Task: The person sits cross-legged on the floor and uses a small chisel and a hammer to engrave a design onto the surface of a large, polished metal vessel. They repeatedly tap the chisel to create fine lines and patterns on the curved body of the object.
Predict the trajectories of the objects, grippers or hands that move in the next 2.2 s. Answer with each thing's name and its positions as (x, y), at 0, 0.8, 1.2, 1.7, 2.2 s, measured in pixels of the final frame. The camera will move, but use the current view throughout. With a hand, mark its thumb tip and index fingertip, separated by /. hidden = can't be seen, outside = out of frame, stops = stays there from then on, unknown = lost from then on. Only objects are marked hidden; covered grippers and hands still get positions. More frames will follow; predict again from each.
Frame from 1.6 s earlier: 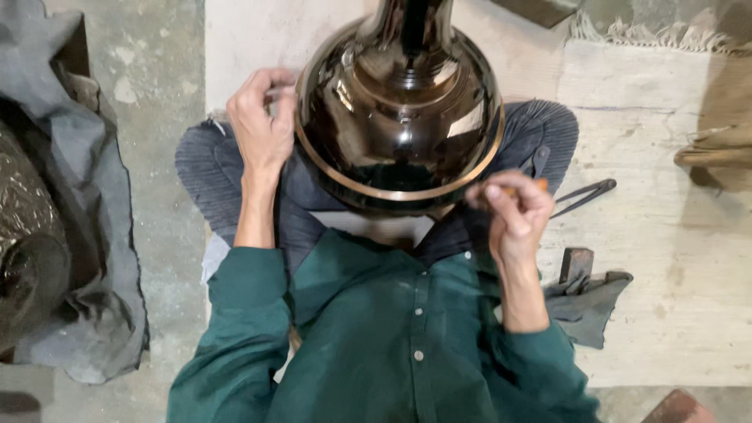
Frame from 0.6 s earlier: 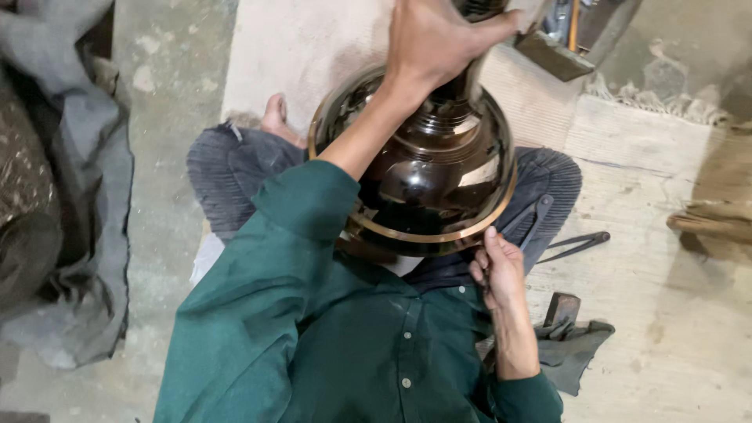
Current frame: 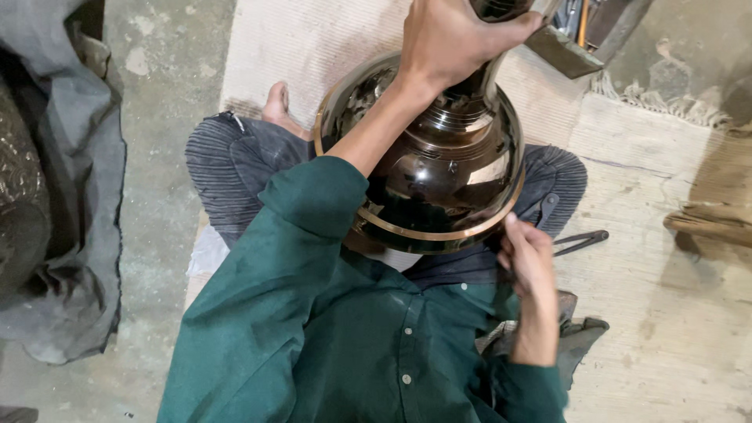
large polished dark metal vase: (428, 141) (436, 127) (437, 116) stops
left hand: (531, 25)/(496, 16) (524, 18)/(494, 7) (525, 25)/outside (524, 23)/(496, 13) (525, 23)/(497, 20)
right hand: (509, 214)/(498, 229) (469, 162)/(481, 155) (470, 165)/(480, 161) (466, 162)/(475, 163) (466, 163)/(473, 164)

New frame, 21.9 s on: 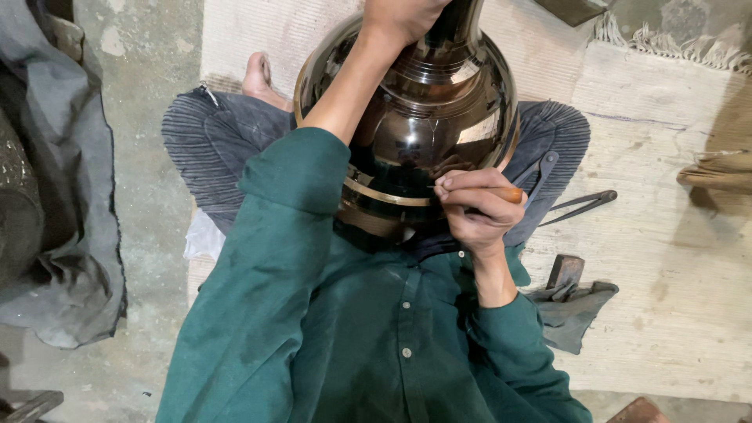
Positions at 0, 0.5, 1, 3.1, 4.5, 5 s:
orange-handled engraving tool: (486, 192) (552, 198) (560, 194) (514, 111) (592, 136) (531, 113)
right hand: (443, 184)/(446, 194) (518, 199)/(525, 199) (530, 193)/(540, 190) (457, 117)/(466, 112) (555, 121)/(567, 125) (476, 119)/(485, 115)

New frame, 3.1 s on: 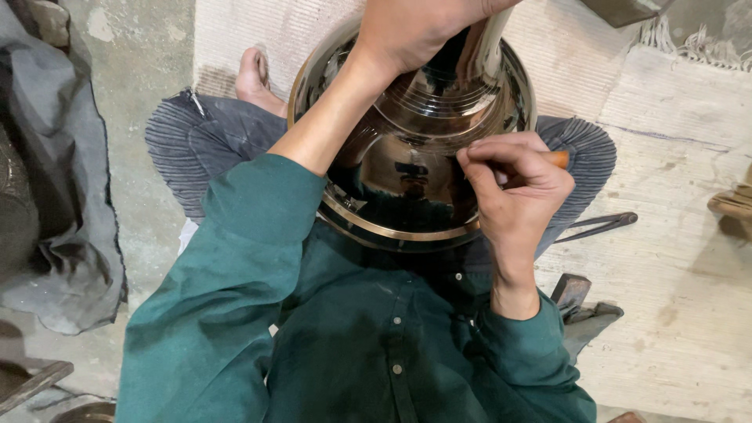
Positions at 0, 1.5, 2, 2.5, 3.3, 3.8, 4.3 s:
large polished dark metal vase: hidden hidden hidden hidden (469, 121) (449, 126) (433, 130)
orange-handled engraving tool: (529, 157) (617, 199) (549, 161) (649, 187) (627, 199) (628, 197) (606, 202)
right hand: (463, 154)/(473, 151) (576, 174)/(589, 183) (484, 158)/(494, 158) (629, 165)/(634, 169) (623, 176)/(608, 186) (629, 174)/(615, 184) (579, 188)/(599, 181)

